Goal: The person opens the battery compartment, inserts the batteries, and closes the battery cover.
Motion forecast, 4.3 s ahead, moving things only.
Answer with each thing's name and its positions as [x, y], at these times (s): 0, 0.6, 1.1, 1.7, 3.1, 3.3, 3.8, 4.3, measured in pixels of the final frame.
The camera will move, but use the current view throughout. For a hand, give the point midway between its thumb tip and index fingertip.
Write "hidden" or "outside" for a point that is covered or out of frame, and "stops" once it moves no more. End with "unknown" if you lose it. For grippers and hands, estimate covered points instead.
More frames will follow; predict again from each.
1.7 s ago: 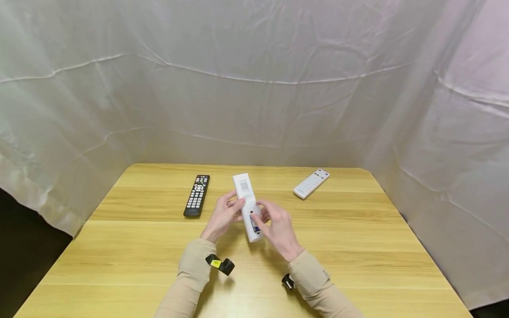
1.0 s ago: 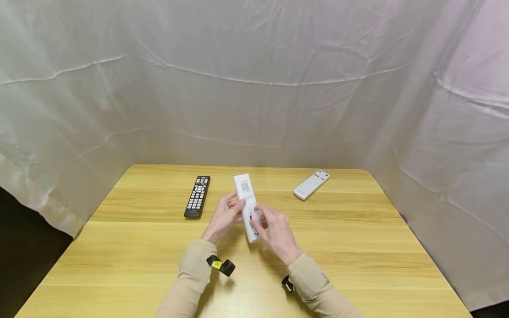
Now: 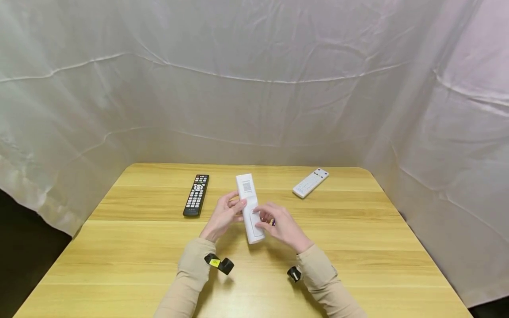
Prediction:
white remote with QR label: [251, 208] [251, 208] [253, 210] [252, 209] [253, 210] [252, 209] [251, 208] [239, 203]
right hand: [256, 219] [256, 219] [256, 221] [255, 220] [259, 217] [261, 215] [272, 210] [283, 206]

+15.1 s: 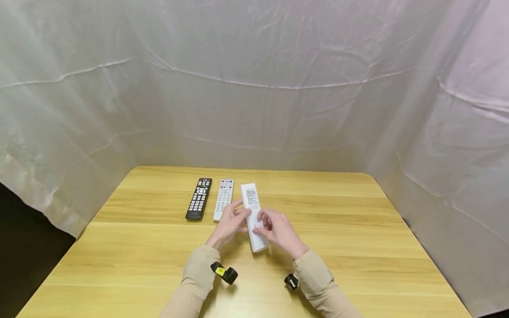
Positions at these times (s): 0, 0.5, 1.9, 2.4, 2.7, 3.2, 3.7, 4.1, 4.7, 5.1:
white battery cover: [259, 226] [260, 226] [277, 214] [294, 209] [306, 206] [316, 212] [321, 220] [323, 225] [324, 229] [324, 230]
right hand: [258, 227] [259, 227] [277, 209] [293, 203] [305, 202] [316, 206] [321, 213] [323, 218] [324, 222] [323, 224]

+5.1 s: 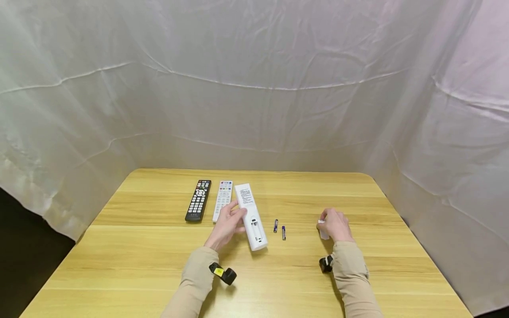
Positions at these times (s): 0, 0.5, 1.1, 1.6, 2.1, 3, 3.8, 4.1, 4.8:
purple battery: [284, 232] [284, 232] [284, 232] [284, 232] [283, 232] [284, 232] [286, 231] [286, 231] [282, 222]
right hand: [323, 224] [323, 225] [299, 217] [282, 226] [282, 228] [282, 230] [285, 230] [286, 230] [282, 219]

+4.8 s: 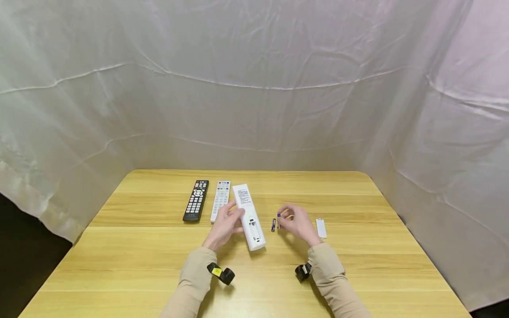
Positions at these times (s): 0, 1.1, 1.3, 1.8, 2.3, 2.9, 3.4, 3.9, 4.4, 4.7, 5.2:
purple battery: [279, 221] [266, 216] [262, 219] [257, 224] [255, 228] [255, 231] [255, 233] [256, 235] hidden hidden hidden
right hand: [280, 218] [266, 214] [262, 217] [257, 221] [256, 225] [254, 229] [254, 229] [255, 233] stops

